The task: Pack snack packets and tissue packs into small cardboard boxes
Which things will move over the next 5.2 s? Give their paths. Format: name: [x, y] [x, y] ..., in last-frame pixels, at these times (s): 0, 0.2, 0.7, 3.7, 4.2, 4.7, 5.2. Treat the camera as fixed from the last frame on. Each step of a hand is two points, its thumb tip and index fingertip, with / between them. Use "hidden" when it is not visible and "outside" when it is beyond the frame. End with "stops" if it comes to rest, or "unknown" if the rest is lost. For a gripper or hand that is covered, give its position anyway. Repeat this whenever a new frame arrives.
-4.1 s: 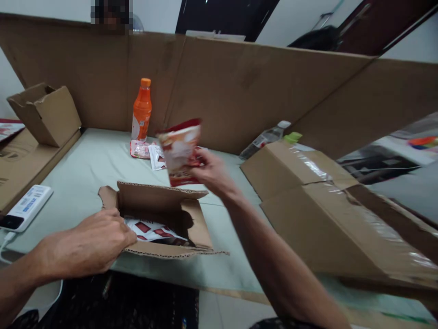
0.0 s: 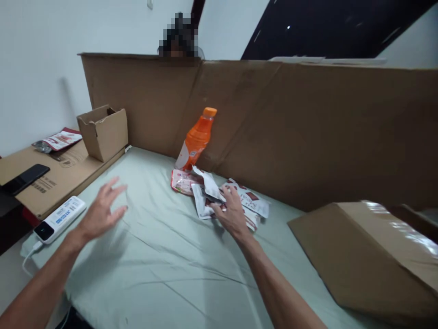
small cardboard box with torn flaps: [104, 133] [104, 133] hidden hidden hidden [197, 295] [207, 288]
bunch of white Super Meal packets: [248, 200] [248, 200] [248, 200] [247, 186] [276, 182] [269, 284] [175, 293]
white Super Meal packet: [246, 219] [241, 218] [250, 207] stops
left hand: [123, 203]/[126, 187] [103, 148]/[90, 129] unknown
right hand: [214, 204]/[219, 189] [210, 215]/[216, 203] [207, 215]/[212, 204] [241, 197]/[244, 190] [287, 192]/[284, 192] [317, 328]/outside [183, 312]/[170, 291]

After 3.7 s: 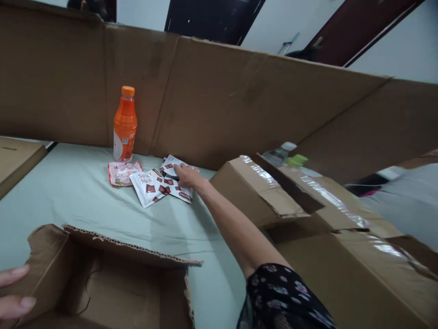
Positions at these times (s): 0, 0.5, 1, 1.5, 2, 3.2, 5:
pink snack packet: [123, 173] [123, 173] [123, 173] [123, 173] [121, 176] [98, 302] [116, 296]
bunch of white Super Meal packets: [175, 168] [190, 161] [171, 307] outside outside stops
right hand: [173, 179]/[175, 172] [198, 167]/[197, 168] unknown

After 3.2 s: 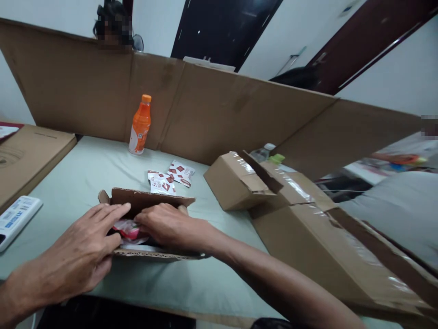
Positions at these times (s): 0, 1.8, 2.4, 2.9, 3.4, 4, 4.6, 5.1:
small cardboard box with torn flaps: [151, 224] hidden [150, 232] [140, 241] [144, 225] [152, 229] [166, 231] [163, 220]
pink snack packet: [128, 229] [138, 231] [138, 231] [138, 231] [138, 231] [138, 231] [138, 231] hidden
white Super Meal packet: [162, 183] [162, 183] [219, 123] [136, 218] [130, 221] [150, 220] [150, 220] hidden
right hand: [145, 227]/[143, 232] [159, 180]/[154, 181] [233, 132]/[222, 116] [155, 220]/[145, 225] [138, 232]/[136, 229] [187, 232]/[169, 231] [209, 257]/[178, 215] [178, 255]/[168, 213]

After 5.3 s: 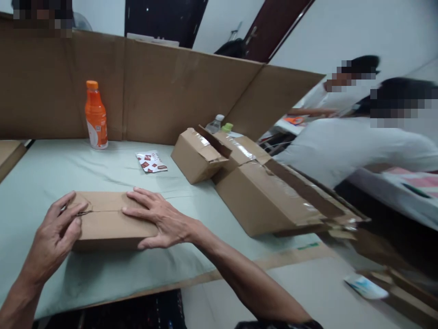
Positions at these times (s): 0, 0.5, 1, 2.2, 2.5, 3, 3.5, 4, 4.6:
small cardboard box with torn flaps: [113, 221] [214, 212] [231, 195] [237, 203] stops
white Super Meal packet: [151, 162] [151, 162] [151, 162] [124, 171] [121, 175] stops
left hand: [77, 216]/[85, 205] [112, 224]/[109, 207] [101, 225]/[102, 215] [102, 238]/[107, 226] [105, 240]/[107, 228] [110, 241]/[107, 232] [103, 268]/[103, 248] [101, 288]/[103, 265] [95, 267]/[94, 247]
right hand: [135, 251]/[120, 212] [231, 227]/[235, 203] [243, 206]/[254, 193] [143, 177]/[133, 177] [136, 188]/[131, 184] [130, 204]/[126, 199] [132, 231]/[129, 218] [133, 249]/[131, 234] [134, 250]/[131, 235]

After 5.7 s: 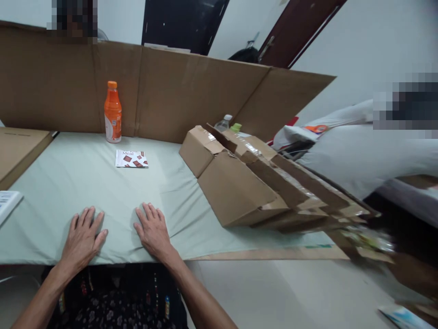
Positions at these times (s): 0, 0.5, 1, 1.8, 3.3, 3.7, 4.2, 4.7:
small cardboard box with torn flaps: [236, 190] [236, 190] [236, 190] [233, 186] [157, 221] [152, 215] [134, 193] [134, 192]
pink snack packet: hidden hidden hidden hidden [140, 229] [144, 222] [160, 137] [129, 153]
white Super Meal packet: [131, 159] [131, 159] [122, 145] [113, 146] stops
left hand: [102, 229]/[103, 215] [134, 195]/[134, 184] [132, 162]/[132, 155] [150, 259]/[164, 231] [113, 234]/[115, 183] [109, 231]/[110, 182] [105, 214]/[91, 174] [102, 212]/[94, 173]
right hand: [137, 224]/[135, 210] [137, 227]/[135, 213] [133, 230]/[134, 214] [242, 177]/[238, 174] [131, 218]/[139, 224] [142, 211]/[141, 220] [157, 129]/[163, 138] [123, 165]/[117, 169]

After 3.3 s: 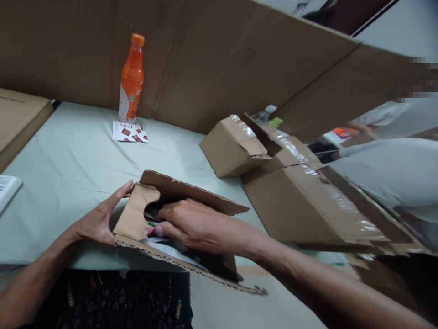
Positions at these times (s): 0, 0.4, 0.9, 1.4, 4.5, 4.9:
small cardboard box with clear tape: [233, 146] [233, 146] [233, 146] [233, 146] [239, 138] [202, 199]
small cardboard box with torn flaps: [181, 230] [177, 224] [153, 191] [155, 192] hidden [73, 75]
pink snack packet: [155, 230] [160, 223] [188, 121] [144, 138] stops
left hand: [131, 246]/[132, 180] [127, 242]/[126, 178] [118, 215]/[102, 165] [118, 218]/[105, 164] [140, 229]/[152, 203] [151, 222]/[141, 164]
right hand: [156, 231]/[163, 235] [168, 221]/[166, 231] [193, 112]/[199, 125] [164, 170]/[154, 174] [244, 129]/[246, 126] [260, 245]/[236, 242]

